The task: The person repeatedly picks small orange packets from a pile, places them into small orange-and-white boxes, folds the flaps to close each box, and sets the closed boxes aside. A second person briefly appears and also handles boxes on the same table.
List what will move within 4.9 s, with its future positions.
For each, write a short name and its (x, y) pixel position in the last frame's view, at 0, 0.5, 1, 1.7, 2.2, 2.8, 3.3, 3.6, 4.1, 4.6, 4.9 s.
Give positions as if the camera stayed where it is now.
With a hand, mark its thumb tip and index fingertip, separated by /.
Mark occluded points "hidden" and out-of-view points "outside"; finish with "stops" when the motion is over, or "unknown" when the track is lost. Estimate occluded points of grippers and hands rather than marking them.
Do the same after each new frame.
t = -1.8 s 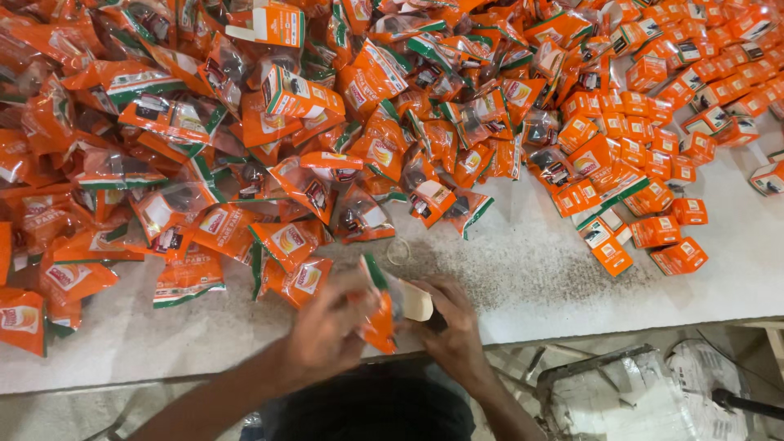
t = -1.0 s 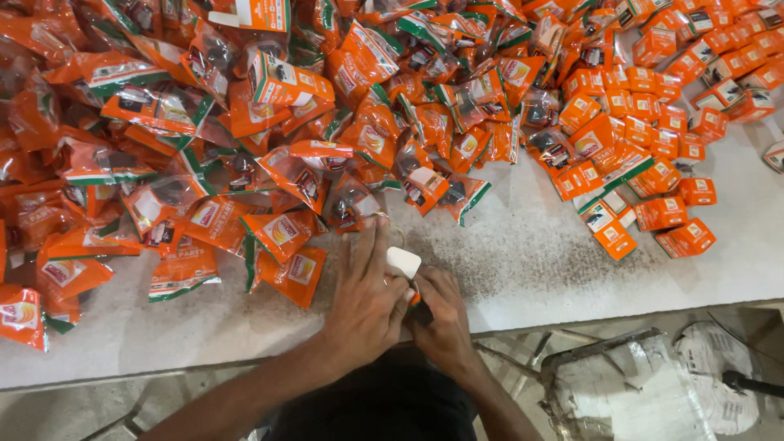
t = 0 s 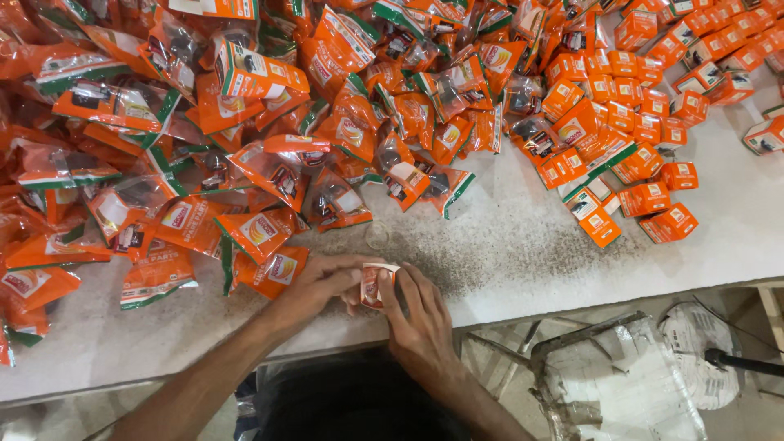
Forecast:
orange-and-white small box: (379, 284) (381, 291) (397, 287) (570, 194) stops
orange-and-white small box: (261, 75) (261, 75) (261, 75) (289, 77) (391, 296) (387, 294) (385, 297) (380, 290) (376, 278) (388, 289) (392, 288)
orange plastic packet: (273, 272) (273, 272) (273, 272) (273, 272) (267, 275) (310, 321) (384, 305) (381, 294) (370, 282) hidden hidden
left hand: (362, 274)/(383, 266) (378, 317)/(385, 286) (374, 321)/(370, 308) (296, 125)/(257, 62) (249, 299)/(277, 249) (302, 333)/(301, 321) (370, 308)/(383, 290) (383, 290)/(373, 258) (372, 289)/(373, 254) (376, 289)/(388, 271) (389, 313)/(390, 291)
right hand: (397, 308)/(384, 273) (392, 300)/(404, 288) (390, 301)/(412, 266) (419, 290)/(468, 236) (390, 319)/(403, 270) (385, 321)/(395, 279) (387, 315)/(389, 273) (380, 317)/(390, 272) (382, 309)/(389, 271) (388, 306)/(397, 281) (394, 306)/(416, 277)

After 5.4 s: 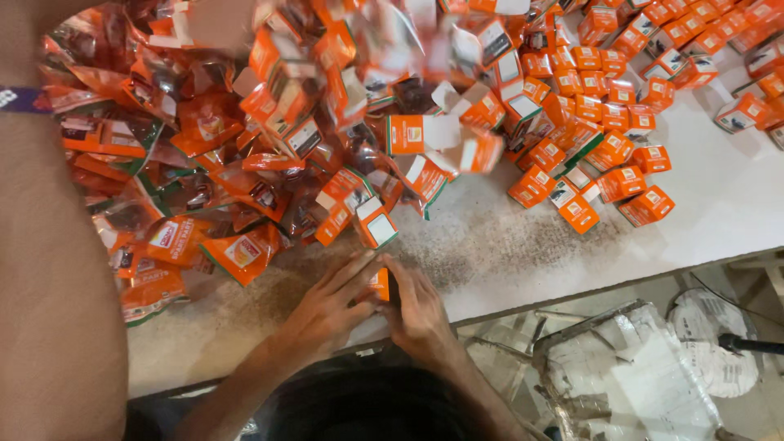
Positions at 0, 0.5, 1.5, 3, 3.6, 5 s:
orange-and-white small box: (380, 284) (689, 86) hidden hidden hidden hidden
heap of open orange boxes: (368, 86) (429, 203) (356, 33) (356, 121) outside hidden
left hand: (370, 312)/(368, 302) (406, 286)/(416, 243) (304, 98)/(301, 25) (357, 201)/(366, 167) (209, 61)/outside (409, 272)/(409, 223)
right hand: (388, 306)/(392, 259) (659, 99)/(721, 78) outside (410, 137)/(421, 100) unknown

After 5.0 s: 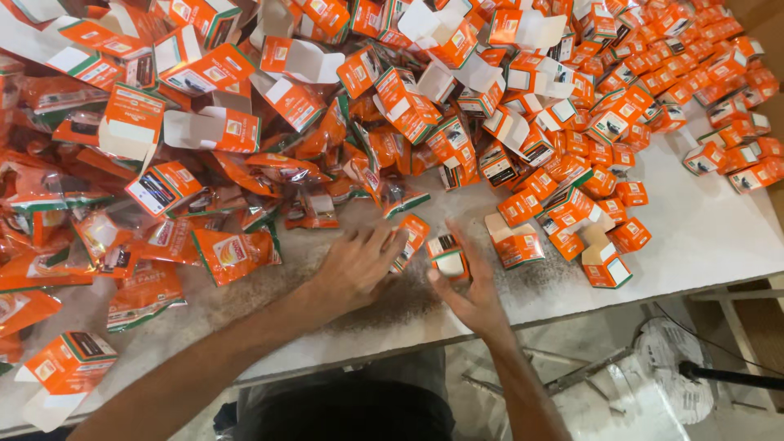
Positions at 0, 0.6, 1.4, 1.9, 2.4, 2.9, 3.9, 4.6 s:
orange-and-white small box: (447, 256) (453, 260) (373, 294) (371, 289) (370, 283) (368, 295) (364, 299) (360, 302)
orange plastic packet: (398, 198) (403, 191) (374, 319) (369, 296) (367, 298) (371, 300) hidden hidden
left hand: (401, 281)/(404, 234) (393, 217)/(420, 192) (355, 340)/(356, 323) (353, 295)/(355, 277) (360, 301)/(360, 285) (359, 291)/(355, 270) (358, 295)/(359, 280) (344, 327)/(353, 312)
right hand: (432, 273)/(449, 228) (467, 280)/(455, 251) (382, 312)/(387, 276) (379, 311)/(386, 286) (359, 334)/(391, 271) (364, 316)/(401, 275) (370, 318)/(368, 297) (364, 323)/(388, 286)

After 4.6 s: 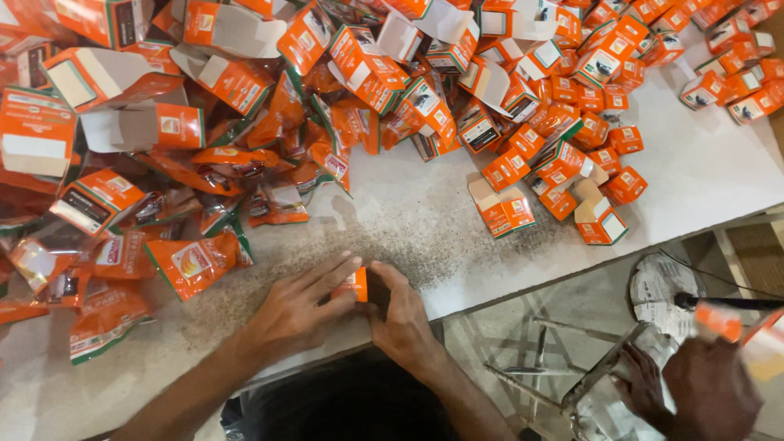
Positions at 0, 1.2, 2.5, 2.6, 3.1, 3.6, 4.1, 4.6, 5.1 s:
orange-and-white small box: (502, 209) (385, 257) (371, 272) (371, 273) (371, 267) (374, 267) (382, 272) (394, 268) (483, 183)
orange plastic packet: (328, 159) (331, 148) (366, 266) (367, 265) (364, 262) hidden hidden hidden hidden
orange-and-white small box: hidden (320, 152) (320, 152) (320, 152) (320, 152) (320, 152) (320, 152) (320, 152) (379, 210)
left hand: (340, 310)/(346, 295) (344, 175)/(346, 137) (374, 296)/(373, 272) (375, 287)/(373, 270) (370, 271)/(362, 259) (368, 269)/(373, 252) (372, 297)/(372, 280) (366, 298)/(376, 272) (345, 215)/(352, 190)
right hand: (361, 302)/(379, 264) (400, 297)/(387, 239) (378, 299)/(381, 261) (377, 299)/(381, 260) (378, 295)/(380, 265) (376, 293)/(380, 264) (381, 292)/(408, 270) (405, 281)/(414, 234) (384, 271)/(434, 214)

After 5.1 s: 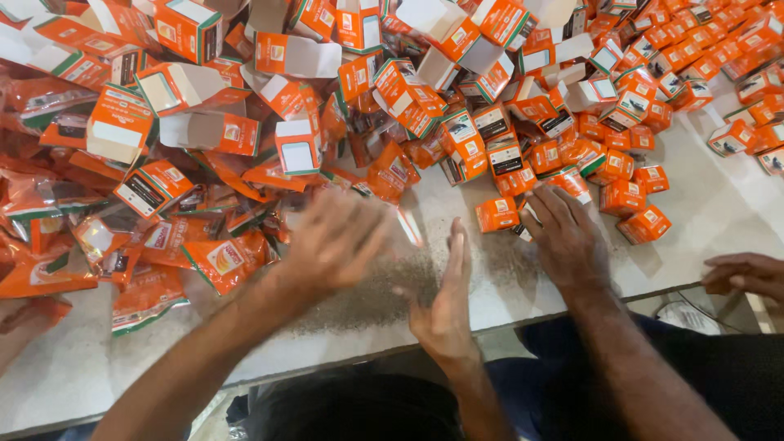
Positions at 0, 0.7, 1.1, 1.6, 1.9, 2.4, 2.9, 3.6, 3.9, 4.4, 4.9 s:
orange-and-white small box: (399, 228) (416, 280) (413, 271) (406, 277) (404, 279) (404, 279) (409, 285) (413, 279) (527, 134) hidden hidden
orange plastic packet: (391, 174) (404, 188) (407, 296) (407, 286) (401, 278) hidden hidden hidden hidden hidden hidden
orange-and-white small box: (550, 225) (550, 225) (550, 225) (550, 225) (550, 225) (550, 225) (550, 225) (550, 225) (557, 217) (491, 259) (396, 277)
orange plastic packet: hidden (341, 196) (341, 196) (341, 196) (341, 196) (341, 196) (341, 196) (341, 196) (341, 196) (341, 196) (360, 233)
left hand: (368, 229)/(377, 206) (391, 219)/(400, 190) (394, 313)/(406, 295) (412, 287)/(406, 270) (406, 275)/(397, 260) (395, 275)/(400, 274) (399, 308)/(411, 286) (400, 297)/(417, 283) (493, 196)/(513, 166) (337, 242)/(333, 213) (346, 251)/(354, 227)
right hand: (397, 287)/(450, 238) (405, 301)/(433, 260) (405, 306)/(412, 272) (403, 309)/(422, 270) (402, 303)/(425, 271) (406, 303)/(411, 272) (410, 302)/(432, 276) (444, 298)/(461, 249) (523, 235)/(549, 204) (478, 287)/(542, 268) (393, 301)/(414, 266)

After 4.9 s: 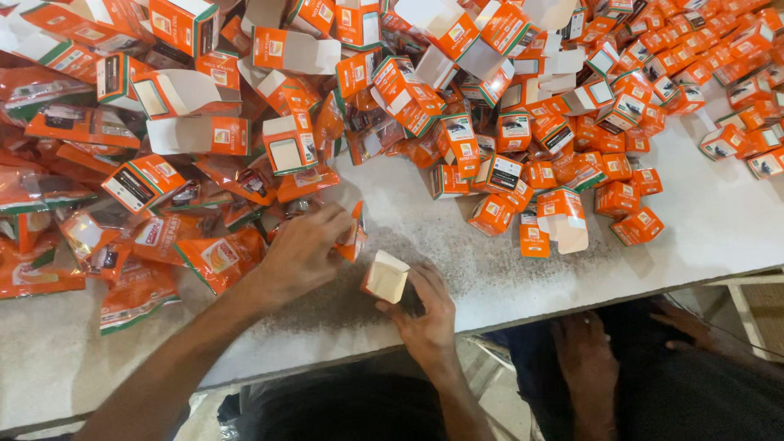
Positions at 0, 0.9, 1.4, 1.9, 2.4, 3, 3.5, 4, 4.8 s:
orange-and-white small box: (386, 278) (380, 279) (381, 278) (382, 284) (384, 289) (522, 145) hidden hidden hidden
orange plastic packet: (350, 233) (385, 289) (373, 277) hidden hidden hidden hidden hidden hidden
orange-and-white small box: (289, 142) (289, 142) (289, 142) (289, 142) (289, 142) (305, 156) (364, 280) (381, 282) (375, 278)
orange plastic packet: (296, 223) (296, 223) (296, 223) (296, 223) (296, 223) (296, 223) (306, 208) (361, 296) (378, 282)
left hand: (336, 250)/(344, 226) (378, 293)/(377, 269) (375, 289)/(368, 271) (375, 287)/(382, 269) (372, 310)/(375, 295) (323, 179)/(295, 141) (331, 231)/(305, 203) (347, 309)/(348, 285) (373, 275)/(356, 249)
right hand: (382, 302)/(405, 267) (381, 309)/(393, 274) (384, 304)/(385, 275) (381, 305)/(389, 281) (391, 304)/(409, 279) (432, 231)/(506, 200) (364, 302)/(384, 260) (376, 303)/(389, 269) (370, 307)/(389, 270)

